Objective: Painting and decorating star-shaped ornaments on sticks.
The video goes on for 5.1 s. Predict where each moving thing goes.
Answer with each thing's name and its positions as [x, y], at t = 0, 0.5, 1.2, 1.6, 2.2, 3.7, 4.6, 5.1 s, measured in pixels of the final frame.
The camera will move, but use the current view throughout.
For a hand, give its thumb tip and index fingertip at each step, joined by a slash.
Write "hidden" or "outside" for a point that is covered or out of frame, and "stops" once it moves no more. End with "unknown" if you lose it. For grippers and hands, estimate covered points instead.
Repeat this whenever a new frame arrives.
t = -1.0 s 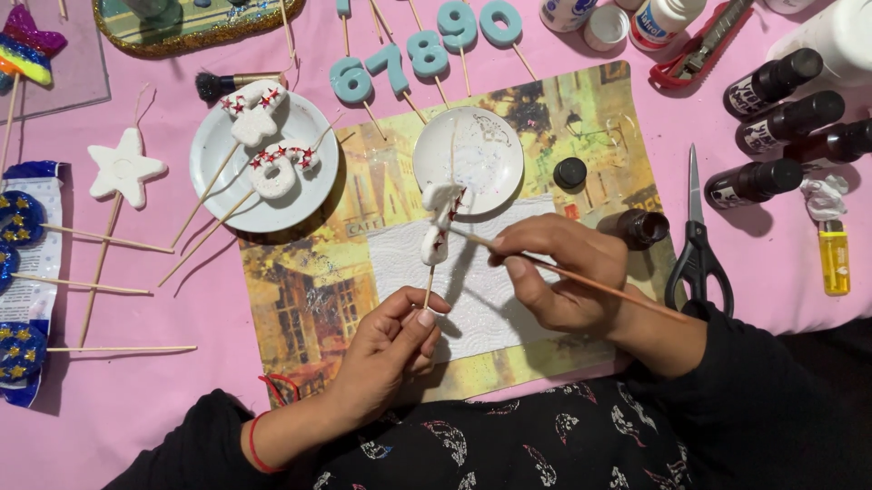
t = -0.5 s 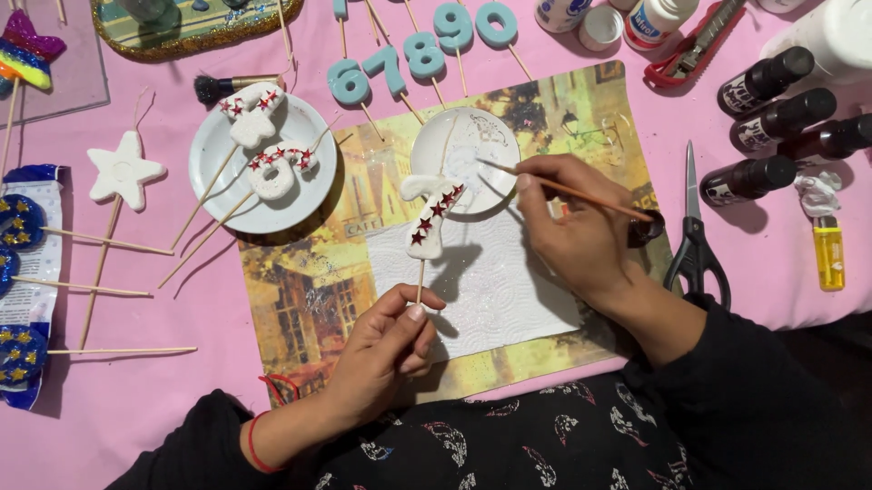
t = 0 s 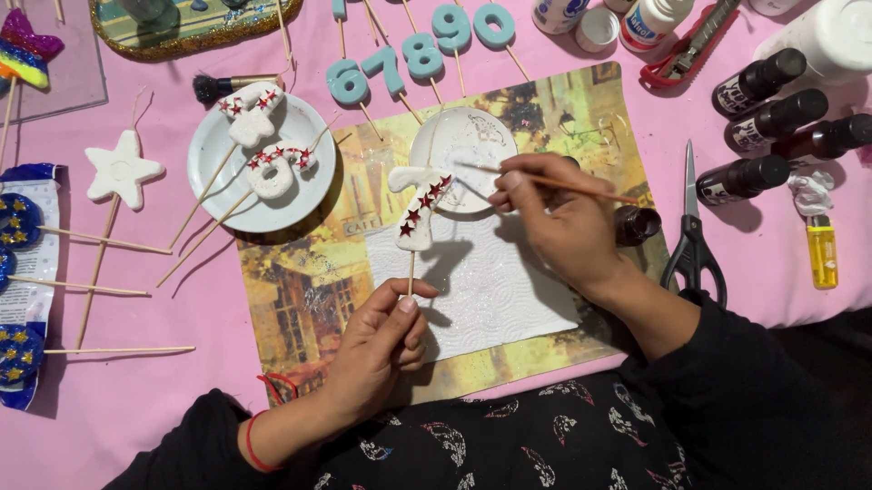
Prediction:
white number 7 ornament with red stars on a stick: [418, 212] [469, 242] [475, 248] [473, 247] [477, 253] [475, 248] [472, 246] [442, 222]
thin paintbrush with orange-brown handle: [548, 182] [645, 164] [624, 184] [630, 208] [627, 220] [594, 207] [597, 211] [535, 181]
left hand: [409, 301]/[434, 293] [434, 321]/[459, 319] [436, 326]/[461, 323] [436, 326]/[459, 321] [440, 328]/[463, 323] [438, 326]/[460, 321] [435, 325]/[458, 320] [418, 313]/[442, 311]
right hand: [508, 182]/[502, 164] [589, 178]/[580, 180] [548, 209]/[548, 207] [550, 227]/[546, 219] [551, 228]/[544, 225] [534, 233]/[525, 231] [531, 233]/[522, 228] [519, 177]/[511, 165]

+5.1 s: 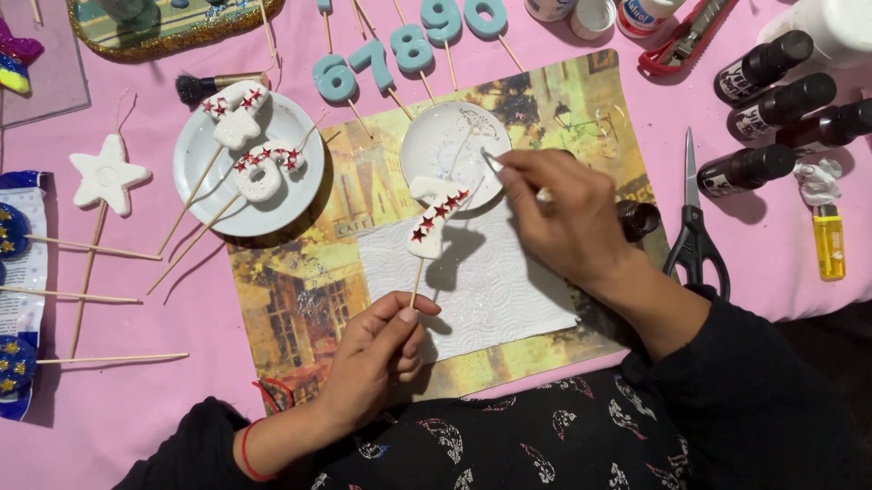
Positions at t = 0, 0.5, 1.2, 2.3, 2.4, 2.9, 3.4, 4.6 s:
thin paintbrush with orange-brown handle: [525, 177] [539, 181] [625, 160] [579, 236] [576, 232] [564, 254] [548, 299] [541, 303]
right hand: [508, 173]/[500, 161] [494, 187]/[488, 173] [571, 166]/[573, 161] [504, 243]/[514, 226] [505, 238]/[516, 221] [499, 262]/[498, 253] [486, 291]/[485, 280] [482, 279]/[482, 277]

